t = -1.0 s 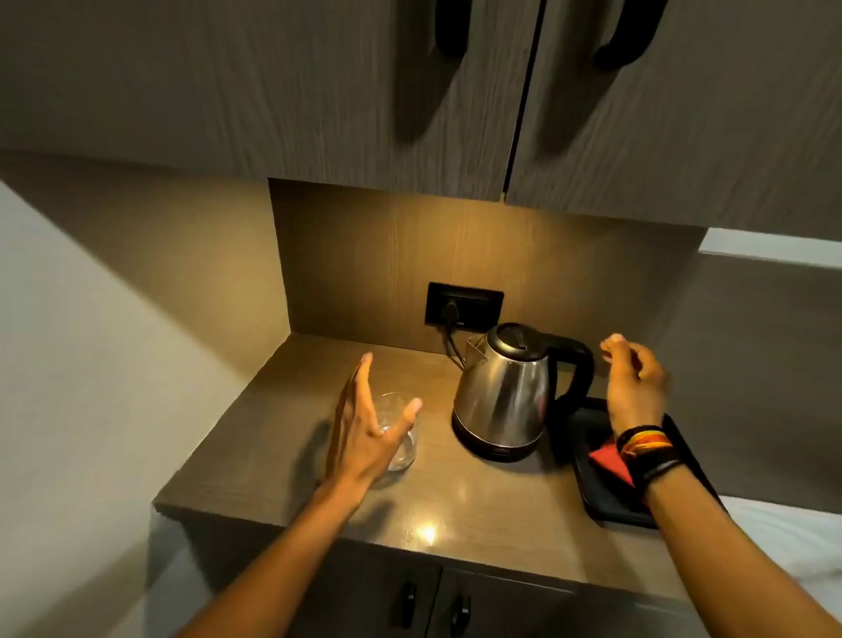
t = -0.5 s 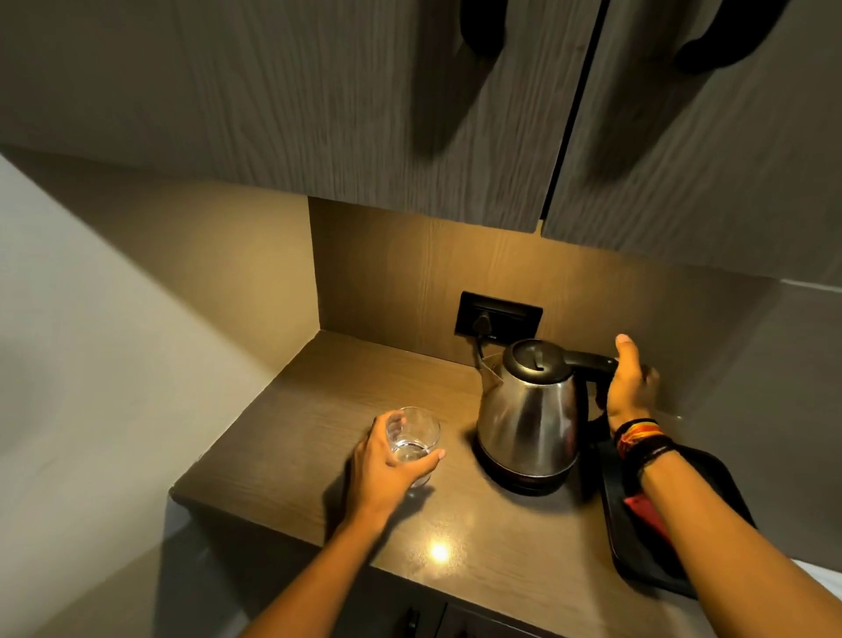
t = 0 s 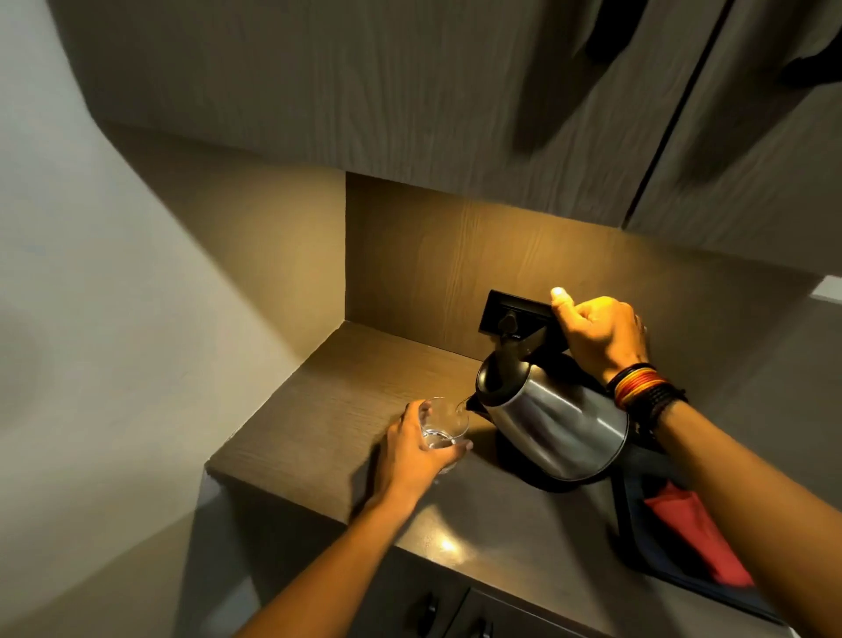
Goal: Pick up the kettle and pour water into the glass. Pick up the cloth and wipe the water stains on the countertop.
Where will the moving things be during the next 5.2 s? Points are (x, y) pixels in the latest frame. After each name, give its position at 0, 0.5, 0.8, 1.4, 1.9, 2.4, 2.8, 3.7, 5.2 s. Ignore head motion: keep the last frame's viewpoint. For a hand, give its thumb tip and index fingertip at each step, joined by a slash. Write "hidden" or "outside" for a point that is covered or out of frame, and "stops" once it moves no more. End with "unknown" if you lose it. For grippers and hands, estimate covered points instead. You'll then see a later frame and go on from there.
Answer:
stainless steel electric kettle: (553, 414) (542, 410) (541, 403) (544, 391) (544, 418) (560, 406) stops
clear drinking glass: (443, 429) (437, 429) (436, 430) (434, 431) (436, 430) (441, 426) (442, 426) (431, 390) (388, 365)
red cloth: (700, 531) (700, 531) (700, 531) (700, 531) (700, 531) (700, 531) (700, 531) (549, 531) (449, 440)
left hand: (472, 443)/(429, 399) (468, 444)/(426, 408) (466, 446)/(425, 408) (465, 447)/(422, 408) (467, 445)/(417, 406) (469, 443)/(421, 412) (469, 445)/(423, 414) (462, 397)/(424, 370) (418, 375)/(386, 354)
right hand: (560, 289)/(593, 344) (512, 290)/(558, 335) (496, 284)/(551, 324) (490, 279)/(547, 312) (576, 300)/(594, 356) (662, 329)/(645, 335) (658, 339)/(619, 366) (533, 557)/(548, 498) (433, 462)/(435, 425)

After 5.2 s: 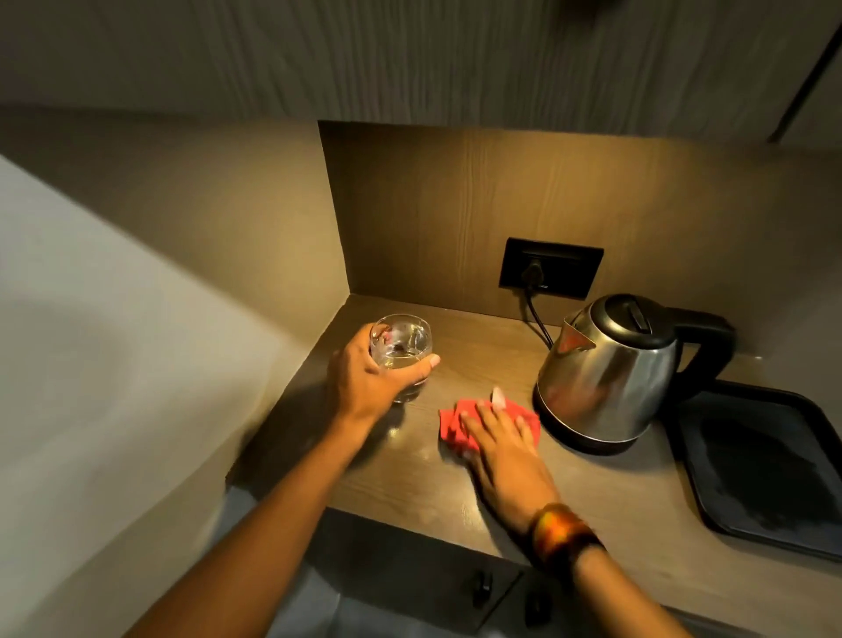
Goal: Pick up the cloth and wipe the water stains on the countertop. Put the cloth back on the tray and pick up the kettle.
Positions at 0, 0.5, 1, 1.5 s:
clear drinking glass: (401, 351) (435, 360) (462, 393) (467, 402)
red cloth: (484, 425) (546, 473) (694, 504) (753, 460)
left hand: (438, 357)/(398, 335) (473, 370)/(425, 341) (495, 404)/(450, 372) (503, 417)/(452, 379)
right hand: (468, 443)/(464, 402) (528, 488)/(528, 441) (730, 548)/(693, 469) (705, 459)/(727, 430)

